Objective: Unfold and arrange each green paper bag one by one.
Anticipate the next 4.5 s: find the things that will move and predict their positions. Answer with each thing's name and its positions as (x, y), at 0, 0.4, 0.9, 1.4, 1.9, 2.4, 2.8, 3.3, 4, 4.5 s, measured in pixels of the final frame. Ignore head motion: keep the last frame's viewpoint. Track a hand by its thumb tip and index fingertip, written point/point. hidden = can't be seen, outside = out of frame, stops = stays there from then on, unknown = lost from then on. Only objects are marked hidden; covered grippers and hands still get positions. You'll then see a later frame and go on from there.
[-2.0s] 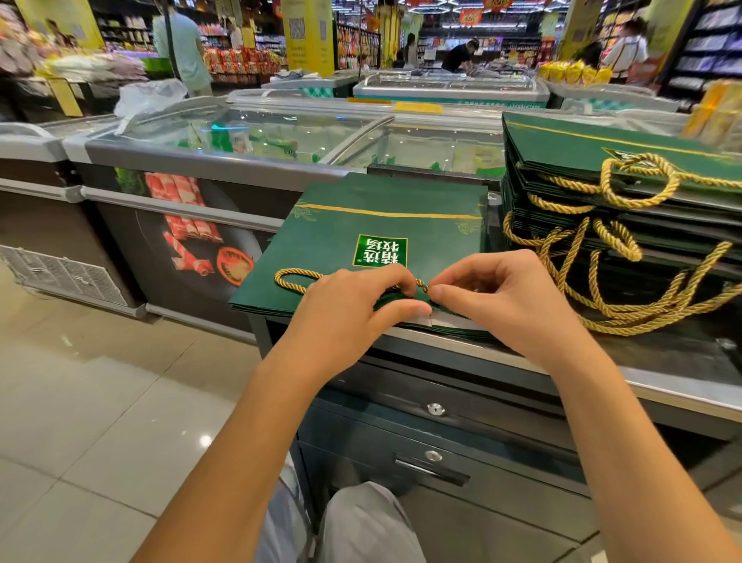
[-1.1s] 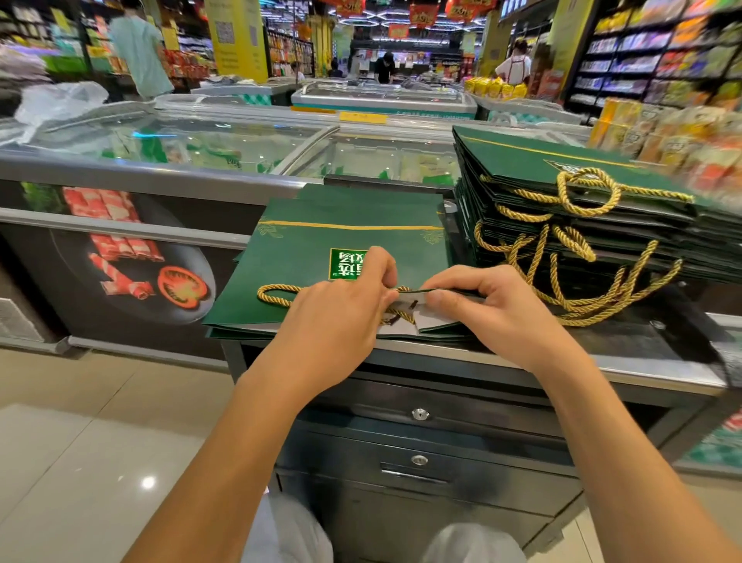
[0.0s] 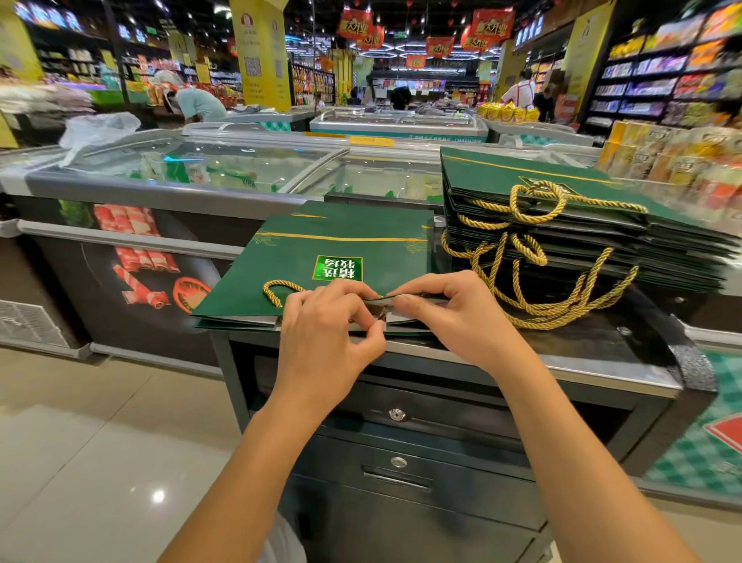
green paper bag with gold rope handles: (328, 269) (328, 269) (335, 266) (330, 262) (321, 269) (324, 269) (330, 269) (329, 268) (286, 186) (307, 151)
left hand: (378, 329)/(369, 339) (351, 364)/(335, 369) (257, 306)/(270, 296) (250, 306)/(267, 294) (246, 307)/(265, 297) (245, 305)/(263, 295) (247, 306)/(262, 294) (249, 307)/(263, 292) (194, 225)/(207, 198) (306, 308)/(299, 309)
right hand: (397, 300)/(388, 299) (396, 303)/(391, 302) (398, 294)/(399, 306) (292, 298)/(278, 299) (312, 224)/(308, 231) (349, 280)/(383, 284) (377, 239)/(385, 250) (306, 296)/(319, 255) (343, 208)/(313, 147) (412, 110)/(403, 58)

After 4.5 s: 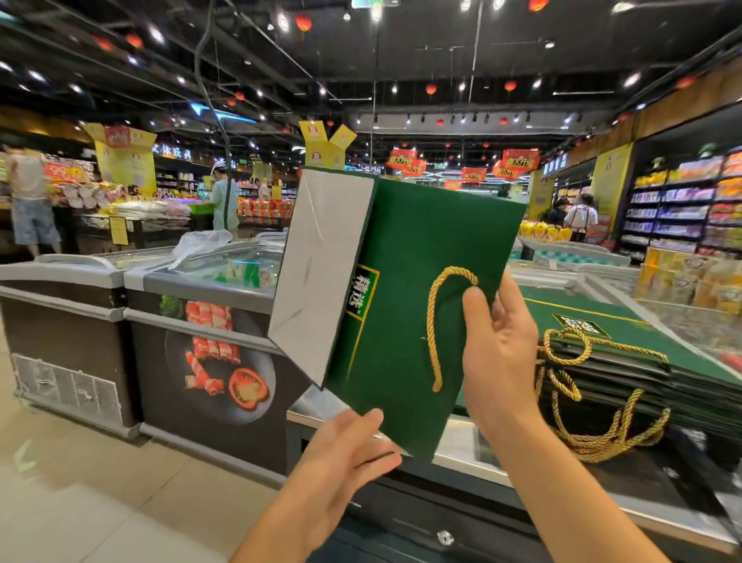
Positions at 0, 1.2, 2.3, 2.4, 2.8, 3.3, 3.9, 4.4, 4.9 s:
green paper bag with gold rope handles: (394, 304) (367, 392) (387, 409) (386, 407) (384, 402) (372, 404) (374, 402) (373, 400) (367, 393)
left hand: (381, 420)/(369, 417) (287, 398)/(288, 370) (400, 374)/(406, 378) (396, 358)/(402, 360) (382, 371)/(381, 346) (335, 431)/(337, 427) (332, 358)/(335, 359) (291, 373)/(290, 369) (271, 395)/(274, 384)
right hand: (470, 290)/(466, 262) (446, 417)/(432, 401) (437, 424)/(420, 412) (437, 423)/(420, 412) (438, 424)/(421, 413) (437, 424)/(421, 412) (436, 423)/(421, 409) (435, 423)/(420, 408) (440, 422)/(429, 404)

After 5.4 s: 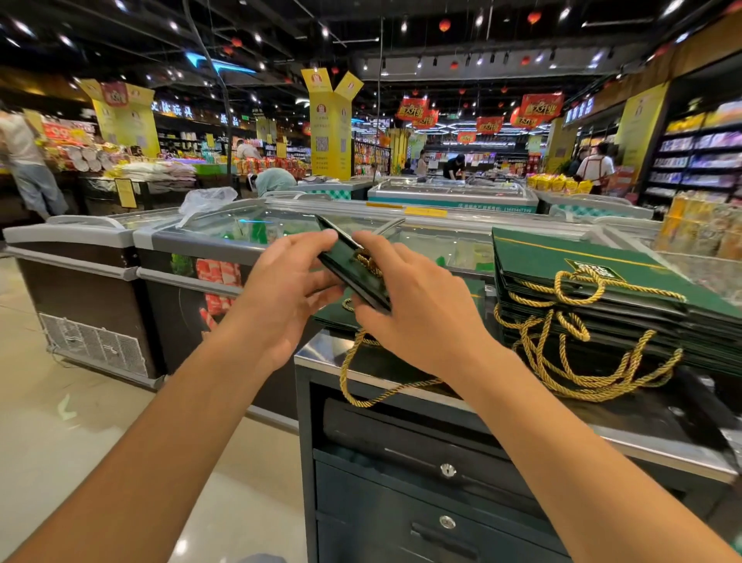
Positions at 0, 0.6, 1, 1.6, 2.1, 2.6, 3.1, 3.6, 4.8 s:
green paper bag with gold rope handles: (357, 265) (432, 241) (415, 251) (555, 214) (602, 262) (587, 269) stops
green paper bag with gold rope handles: (348, 313) (348, 313) (348, 313) (348, 313) (348, 313) (348, 313) (348, 313) (348, 313) (404, 293)
left hand: (332, 233)/(336, 238) (373, 335)/(353, 315) (353, 307)/(313, 276) (469, 225)/(460, 215) (522, 255)/(516, 245) (572, 214)/(559, 195) (567, 287)/(559, 268) (561, 297)/(556, 277) (328, 311)/(321, 312)
right hand: (355, 296)/(351, 224) (509, 199)/(505, 170) (514, 234)/(546, 210) (685, 226)/(686, 216) (731, 290)/(722, 287) (662, 245)/(662, 237) (598, 292)/(601, 272) (593, 300)/(597, 281) (428, 337)/(441, 329)

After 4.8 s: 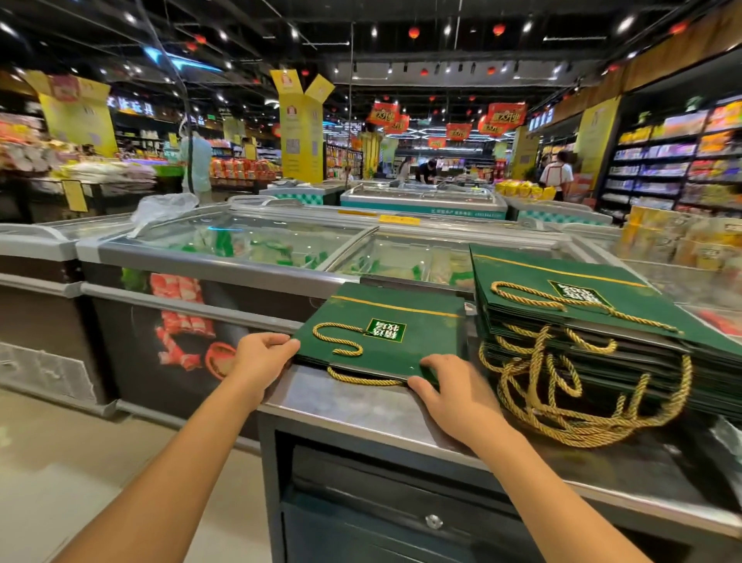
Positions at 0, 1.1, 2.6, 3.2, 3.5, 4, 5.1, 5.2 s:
green paper bag with gold rope handles: (383, 332) (367, 379) (386, 388) (380, 389) (376, 395) stops
left hand: (297, 344)/(290, 344) (305, 371)/(313, 345) (408, 406)/(427, 406) (406, 421)/(408, 376) (410, 438)/(408, 430) (423, 420)/(421, 411) (398, 479)/(390, 473) (356, 441)/(351, 435)
right hand: (409, 373)/(423, 360) (421, 444)/(415, 411) (437, 420)/(424, 417) (441, 412)/(413, 399) (439, 408)/(415, 405) (442, 397)/(420, 400) (446, 410)/(425, 412) (444, 415)/(426, 417)

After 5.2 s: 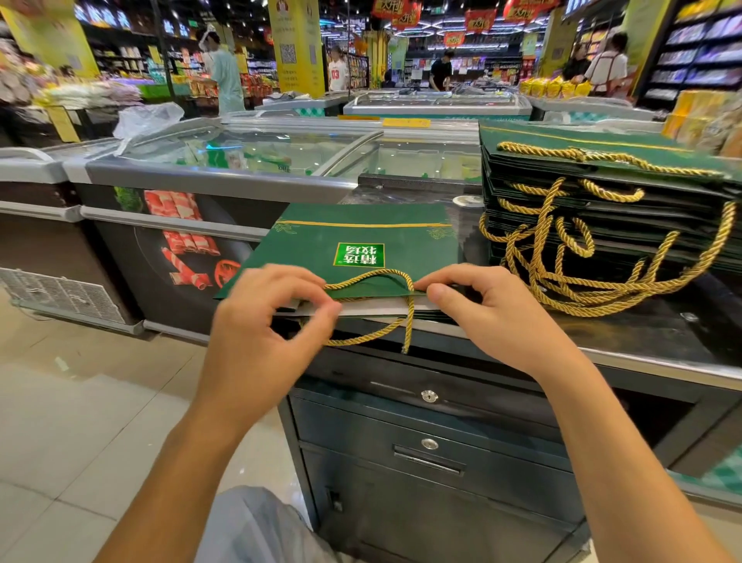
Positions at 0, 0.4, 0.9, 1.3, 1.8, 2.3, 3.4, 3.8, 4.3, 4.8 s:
green paper bag with gold rope handles: (354, 257) (358, 254) (360, 251) (354, 253) (355, 254) (357, 252) (356, 252) (326, 112) (358, 113) (329, 229)
left hand: (334, 307)/(330, 302) (290, 293)/(304, 278) (285, 291)/(298, 273) (284, 288)/(298, 271) (282, 290)/(297, 274) (284, 292)/(299, 279) (259, 286)/(229, 256) (254, 190)/(260, 180) (322, 254)/(313, 236) (229, 257)/(237, 232)
right hand: (433, 286)/(414, 290) (423, 280)/(418, 276) (313, 289)/(312, 286) (329, 230)/(324, 239) (383, 234)/(400, 241) (407, 260)/(418, 276) (324, 317)/(329, 255) (370, 155)/(342, 105) (389, 103)/(383, 81) (396, 268)/(394, 291)

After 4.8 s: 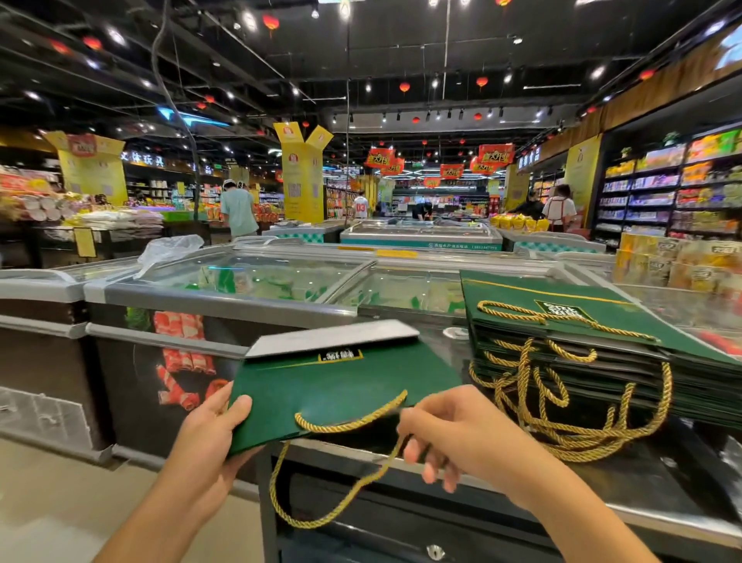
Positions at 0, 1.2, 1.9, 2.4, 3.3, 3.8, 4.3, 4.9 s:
green paper bag with gold rope handles: (342, 377) (337, 395) (349, 397) (344, 399) (335, 400) (338, 400) (335, 340) (393, 299)
left hand: (249, 401)/(260, 377) (398, 424)/(393, 429) (362, 351)/(359, 350) (304, 452)/(314, 439) (291, 353)/(297, 357) (236, 431)/(254, 431) (269, 321)/(286, 322) (350, 386)/(312, 360)
right hand: (402, 418)/(400, 439) (413, 413)/(396, 401) (414, 412)/(395, 401) (407, 415)/(393, 406) (405, 416)/(392, 402) (405, 418)/(396, 393) (303, 379)/(290, 301) (463, 246)/(488, 203)

